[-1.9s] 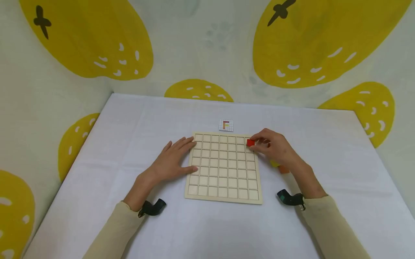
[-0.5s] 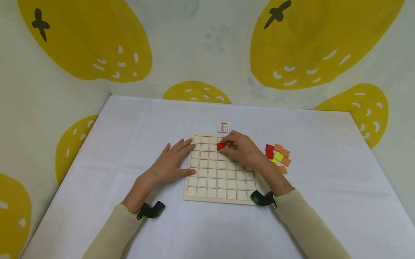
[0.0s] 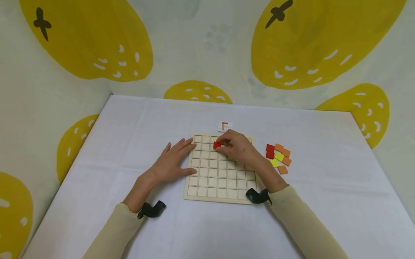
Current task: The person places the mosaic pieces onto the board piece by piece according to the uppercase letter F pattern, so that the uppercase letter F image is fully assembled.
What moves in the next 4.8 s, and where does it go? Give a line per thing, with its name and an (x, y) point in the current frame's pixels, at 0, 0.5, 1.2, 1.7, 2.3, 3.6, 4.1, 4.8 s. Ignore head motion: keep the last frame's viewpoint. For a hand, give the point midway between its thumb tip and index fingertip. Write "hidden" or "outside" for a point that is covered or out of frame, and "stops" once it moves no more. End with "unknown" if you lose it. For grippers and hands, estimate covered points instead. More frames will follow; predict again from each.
right hand: (220, 147) (217, 149) (217, 149) (220, 147) (242, 142) (274, 146) stops

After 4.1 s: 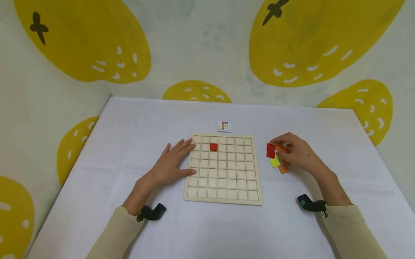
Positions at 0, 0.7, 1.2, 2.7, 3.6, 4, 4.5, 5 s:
red square tile: (270, 147) (270, 147) (266, 145) (243, 143) (230, 145) (227, 146) (224, 147) (222, 146)
right hand: (278, 149) (276, 147) (274, 147) (247, 144) (234, 147) (231, 148) (228, 148) (225, 147)

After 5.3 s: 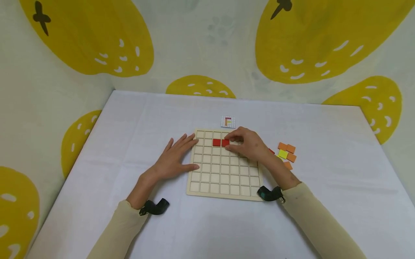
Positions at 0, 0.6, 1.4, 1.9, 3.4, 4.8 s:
red square tile: (272, 151) (272, 151) (272, 151) (272, 151) (267, 152) (254, 143)
right hand: (230, 144) (246, 140) (263, 141) (271, 144) (275, 155) (258, 145)

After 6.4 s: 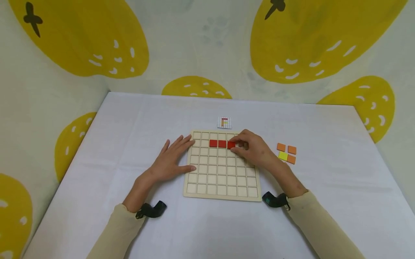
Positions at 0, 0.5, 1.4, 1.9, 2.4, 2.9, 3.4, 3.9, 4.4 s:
right hand: (235, 147) (235, 146) (235, 146) (239, 144) (254, 143) (267, 144) (283, 146) (295, 148) (298, 150)

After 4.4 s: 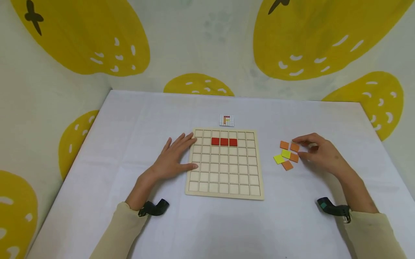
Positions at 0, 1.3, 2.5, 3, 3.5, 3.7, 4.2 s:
orange square tile: (295, 147) (281, 140) (245, 140) (237, 143) (229, 145) (225, 145) (218, 147)
right hand: (301, 148) (286, 141) (248, 141) (240, 145) (231, 147) (228, 148) (220, 149)

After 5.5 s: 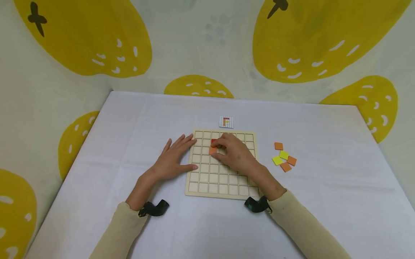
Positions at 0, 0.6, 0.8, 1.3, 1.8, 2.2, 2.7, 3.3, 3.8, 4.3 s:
right hand: (215, 153) (218, 152) (217, 153) (218, 152) (218, 154) (224, 149) (249, 142) (268, 143) (278, 145) (283, 150)

